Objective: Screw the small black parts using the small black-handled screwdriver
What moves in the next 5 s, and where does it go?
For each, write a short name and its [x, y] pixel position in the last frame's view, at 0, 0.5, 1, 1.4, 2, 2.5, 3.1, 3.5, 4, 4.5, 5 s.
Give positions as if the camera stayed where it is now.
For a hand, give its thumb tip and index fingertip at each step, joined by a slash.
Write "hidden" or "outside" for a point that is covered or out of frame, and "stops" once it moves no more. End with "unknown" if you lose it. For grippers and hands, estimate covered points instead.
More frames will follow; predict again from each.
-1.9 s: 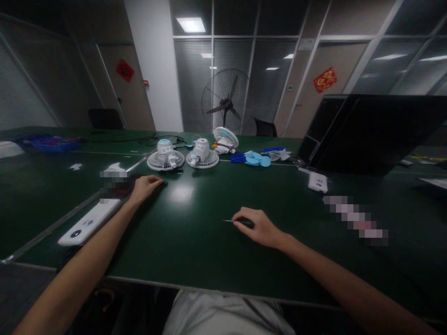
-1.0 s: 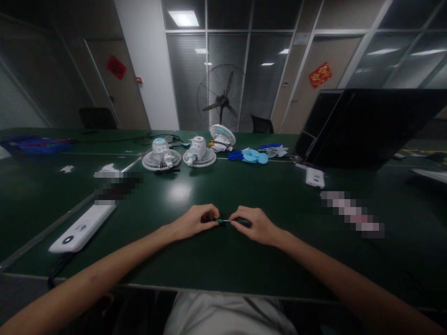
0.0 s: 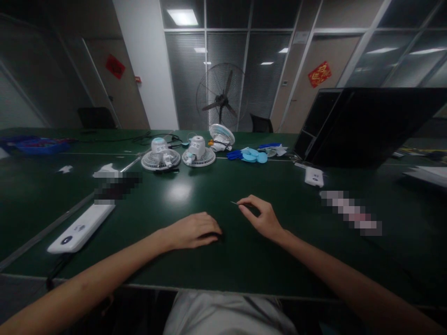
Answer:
small black-handled screwdriver: [247, 206] [246, 208] [247, 208] [246, 208] [245, 208] [244, 209] [244, 209] [239, 216] [238, 220] [238, 217] [240, 216]
small round black plastic part: [218, 234] [156, 182] [156, 182] [156, 182] [156, 182] [156, 182] [158, 182] [207, 211] [213, 218] [214, 219] [180, 190]
left hand: [215, 240]/[224, 238] [155, 185]/[158, 181] [150, 185]/[153, 184] [149, 180]/[150, 178] [156, 178]/[156, 177] [157, 180]/[156, 180] [160, 182]/[158, 181] [208, 214]/[211, 210] [217, 224]/[220, 219] [218, 226]/[221, 222] [181, 193]/[183, 191]
right hand: [242, 208]/[239, 205] [241, 209]/[238, 207] [241, 209]/[237, 208] [241, 210]/[237, 208] [240, 211]/[237, 208] [240, 211]/[236, 209] [239, 211]/[235, 210] [235, 219]/[232, 217] [233, 222]/[230, 220] [233, 221]/[230, 218] [235, 219]/[232, 216]

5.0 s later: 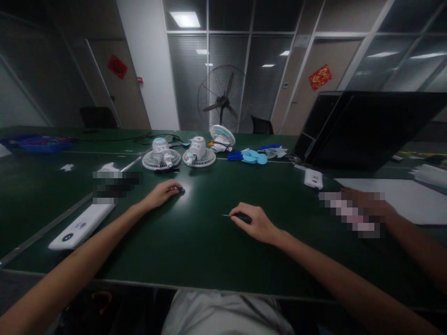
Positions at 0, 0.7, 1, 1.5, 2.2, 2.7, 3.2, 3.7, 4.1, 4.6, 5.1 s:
small round black plastic part: [181, 190] [153, 183] [154, 182] [154, 182] [194, 200] [213, 220] [213, 220] [176, 187] [148, 182] stops
left hand: [181, 192]/[184, 190] [151, 188]/[150, 185] [149, 188]/[148, 188] [154, 182]/[154, 181] [195, 203]/[196, 201] [215, 223]/[218, 220] [215, 226]/[219, 222] [174, 189]/[178, 187] [144, 186]/[148, 180] [140, 177]/[141, 176] [147, 180]/[145, 177]

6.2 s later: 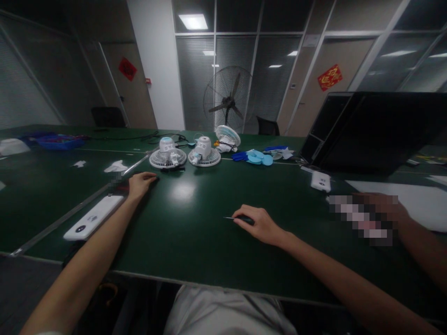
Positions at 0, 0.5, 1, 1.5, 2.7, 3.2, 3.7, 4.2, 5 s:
small round black plastic part: [156, 180] [167, 182] [216, 213] [219, 217] [162, 180] [163, 180] [164, 180] [169, 182] [214, 219]
left hand: [157, 179]/[156, 176] [169, 182]/[169, 180] [219, 218]/[225, 207] [224, 224]/[230, 213] [157, 187]/[156, 187] [161, 180]/[159, 179] [164, 180]/[162, 180] [171, 183]/[169, 182] [220, 224]/[221, 221]

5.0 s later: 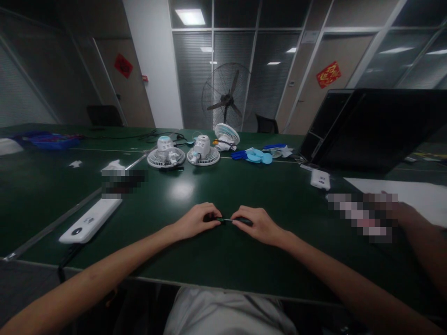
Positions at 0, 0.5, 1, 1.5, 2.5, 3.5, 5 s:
small round black plastic part: [214, 219] [216, 219] [219, 221] [172, 184] [165, 182] [216, 217] [167, 185]
left hand: [220, 224]/[222, 221] [221, 227]/[224, 221] [220, 229]/[224, 225] [172, 185]/[173, 183] [165, 181]/[163, 180] [217, 222]/[219, 219] [167, 188]/[168, 181]

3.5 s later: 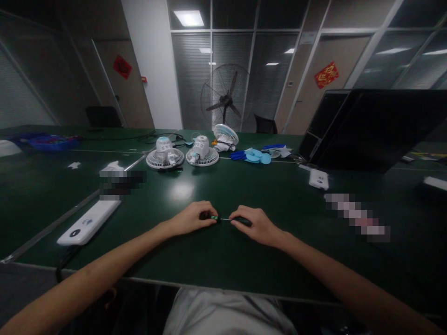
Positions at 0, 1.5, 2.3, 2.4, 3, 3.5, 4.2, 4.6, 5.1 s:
small round black plastic part: [214, 218] [166, 186] [166, 186] [166, 186] [167, 186] [167, 185] [213, 217] stops
left hand: [216, 223]/[217, 219] [165, 189]/[166, 182] [162, 189]/[159, 189] [163, 185]/[161, 185] [169, 181]/[169, 181] [167, 182]/[167, 180] [220, 222]/[221, 218] stops

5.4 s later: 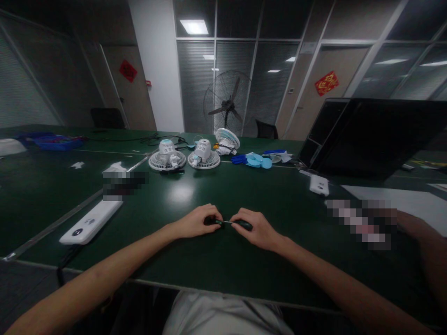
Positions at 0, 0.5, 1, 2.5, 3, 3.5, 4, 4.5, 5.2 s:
small black-handled screwdriver: [240, 223] [240, 225] [237, 225] [243, 215] [241, 216] [242, 213] [242, 213] [244, 215] [243, 217]
small round black plastic part: [217, 221] [216, 222] [216, 223] [196, 201] [163, 182] stops
left hand: [220, 228]/[223, 224] [220, 228]/[223, 225] [220, 228]/[221, 225] [195, 203]/[198, 201] [167, 184]/[162, 183] [167, 183]/[165, 182] [165, 182]/[167, 180] [159, 180]/[161, 176] [167, 182]/[167, 179]
right hand: [234, 226]/[231, 223] [234, 229]/[231, 226] [233, 230]/[231, 226] [240, 217]/[235, 214] [238, 217]/[232, 213] [238, 214]/[233, 212] [239, 213]/[233, 211] [240, 216]/[233, 213] [239, 219]/[234, 216]

